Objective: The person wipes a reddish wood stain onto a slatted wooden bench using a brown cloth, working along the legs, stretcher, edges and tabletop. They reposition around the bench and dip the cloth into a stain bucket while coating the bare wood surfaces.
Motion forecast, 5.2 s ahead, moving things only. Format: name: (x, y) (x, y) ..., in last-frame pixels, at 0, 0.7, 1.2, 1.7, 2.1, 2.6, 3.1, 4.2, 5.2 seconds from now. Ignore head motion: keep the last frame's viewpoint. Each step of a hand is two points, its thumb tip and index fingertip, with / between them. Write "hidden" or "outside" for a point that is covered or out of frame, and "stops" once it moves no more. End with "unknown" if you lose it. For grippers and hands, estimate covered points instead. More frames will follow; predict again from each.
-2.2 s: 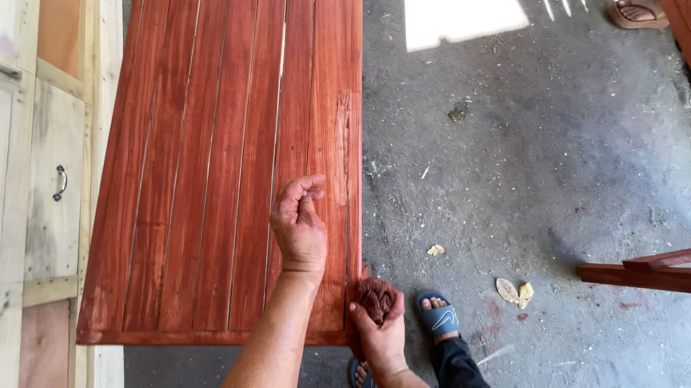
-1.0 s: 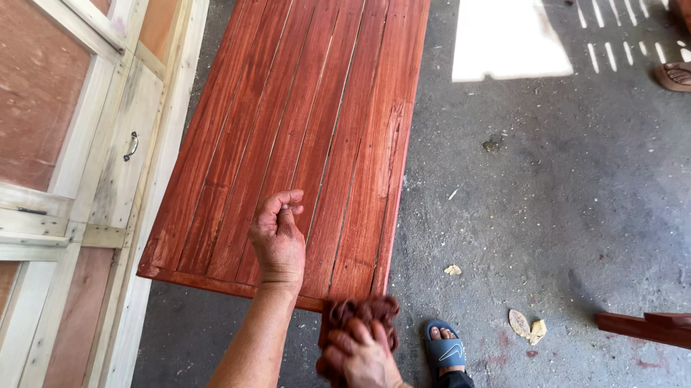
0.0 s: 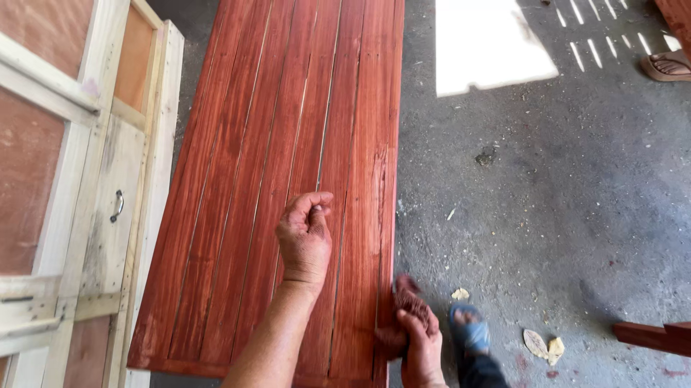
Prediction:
brown cloth: (403, 310) (396, 141) (398, 251) (394, 158) (405, 20) (395, 162) (402, 84) (402, 164) outside
left hand: (315, 204)/(327, 198) (369, 103)/(379, 96) (359, 107)/(370, 101) (369, 58)/(378, 51) (370, 7)/outside (374, 18)/(383, 10) (368, 23)/(379, 13) (366, 10)/(377, 3) outside
right hand: (406, 313)/(406, 295) (401, 119)/(395, 128) (392, 235)/(389, 222) (404, 141)/(397, 143) outside/(407, 4) (396, 152)/(394, 152) (395, 82)/(404, 82) (388, 157)/(398, 149) outside

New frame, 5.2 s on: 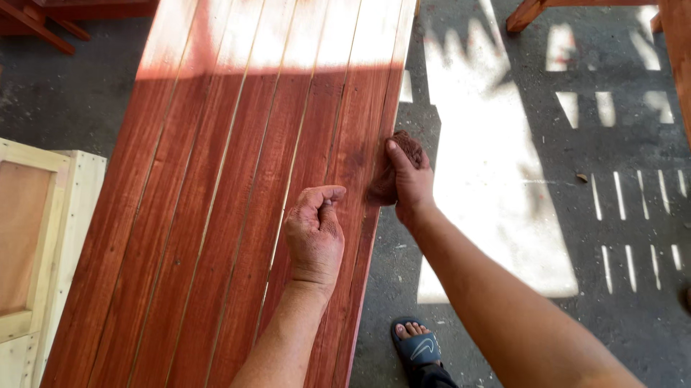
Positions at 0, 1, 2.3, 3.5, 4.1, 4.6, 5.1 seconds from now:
brown cloth: (394, 165) (405, 317) (355, 368) (375, 272) outside outside outside
left hand: (328, 198)/(340, 193) (409, 301)/(402, 270) (363, 206)/(371, 200) (347, 266)/(359, 258) outside outside outside
right hand: (395, 147)/(398, 142) (455, 280)/(420, 282) (357, 342)/(359, 325) (365, 269)/(373, 245) outside outside outside

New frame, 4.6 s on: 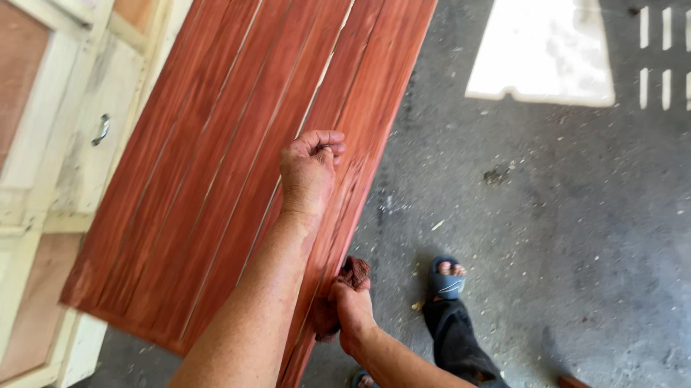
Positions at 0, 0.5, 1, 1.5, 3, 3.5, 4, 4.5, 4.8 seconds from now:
brown cloth: (337, 300) (307, 387) (334, 305) (381, 171) outside outside outside outside outside
left hand: (327, 148)/(340, 139) (291, 210)/(300, 203) (337, 138)/(346, 131) (389, 52)/(399, 43) outside outside outside outside outside
right hand: (332, 293)/(342, 267) (300, 369)/(303, 358) (331, 284)/(324, 272) (376, 154)/(372, 146) outside outside outside outside outside

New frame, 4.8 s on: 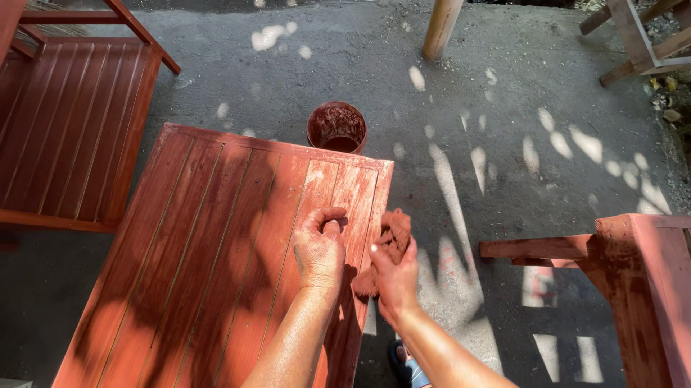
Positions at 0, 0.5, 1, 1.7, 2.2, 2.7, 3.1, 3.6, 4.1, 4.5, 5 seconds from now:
brown cloth: (387, 248) (393, 230) (397, 215) (394, 245) (392, 235) (395, 236) (377, 255) (381, 165) (363, 387) (381, 285) (375, 361)
left hand: (331, 224)/(343, 215) (340, 203)/(351, 196) (344, 195)/(355, 188) (350, 193)/(360, 186) (339, 193)/(352, 185) (338, 196)/(351, 187) (329, 182)/(341, 175) (303, 200)/(315, 191) (304, 245)/(317, 236) (330, 222)/(344, 213) (329, 219)/(342, 210)
right hand: (374, 245)/(393, 225) (382, 227)/(398, 204) (391, 214)/(396, 204) (392, 233)/(394, 225) (388, 231)/(389, 224) (387, 228)/(382, 220) (369, 273)/(387, 242) (374, 184)/(381, 161) outside/(374, 369) (381, 273)/(379, 264) (372, 346)/(379, 325)

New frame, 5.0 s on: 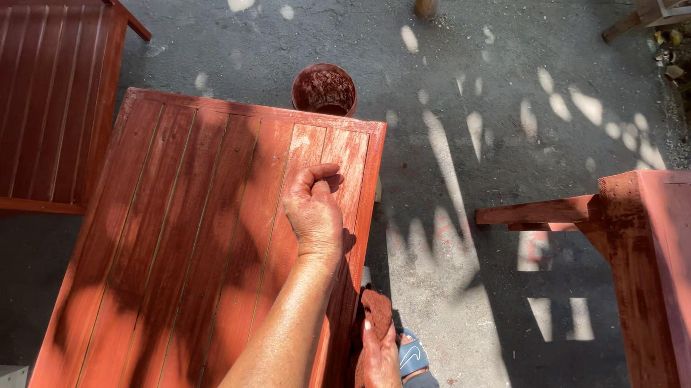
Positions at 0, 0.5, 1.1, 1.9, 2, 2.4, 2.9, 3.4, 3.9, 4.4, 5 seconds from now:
brown cloth: (374, 323) (388, 199) outside (357, 350) (362, 320) outside (382, 232) outside outside outside (360, 367)
left hand: (320, 180)/(334, 170) (292, 206)/(306, 194) (314, 305)/(331, 295) (290, 295)/(305, 285) (289, 295)/(304, 285) (291, 291)/(306, 282) (266, 292)/(281, 280) (268, 383)/(288, 367) outside outside outside
right hand: (370, 309)/(376, 289) (387, 186)/(386, 180) outside (357, 329)/(354, 313) (359, 299)/(354, 288) (348, 383)/(353, 361) (368, 234)/(376, 221) outside outside outside (333, 385)/(361, 357)

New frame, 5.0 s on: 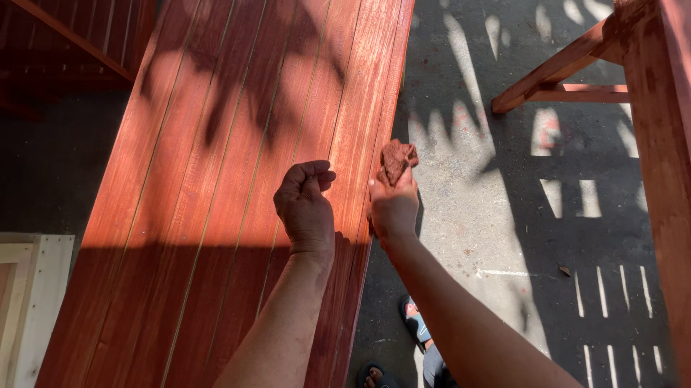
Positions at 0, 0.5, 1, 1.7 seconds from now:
brown cloth: (395, 167) (367, 299) (368, 312) (381, 246)
left hand: (310, 176)/(326, 167) (334, 195)/(349, 185) (338, 208)/(353, 198) (337, 211)/(349, 199)
right hand: (371, 183)/(396, 161) (346, 310)/(370, 284) (369, 315)/(362, 304) (375, 242)/(377, 226)

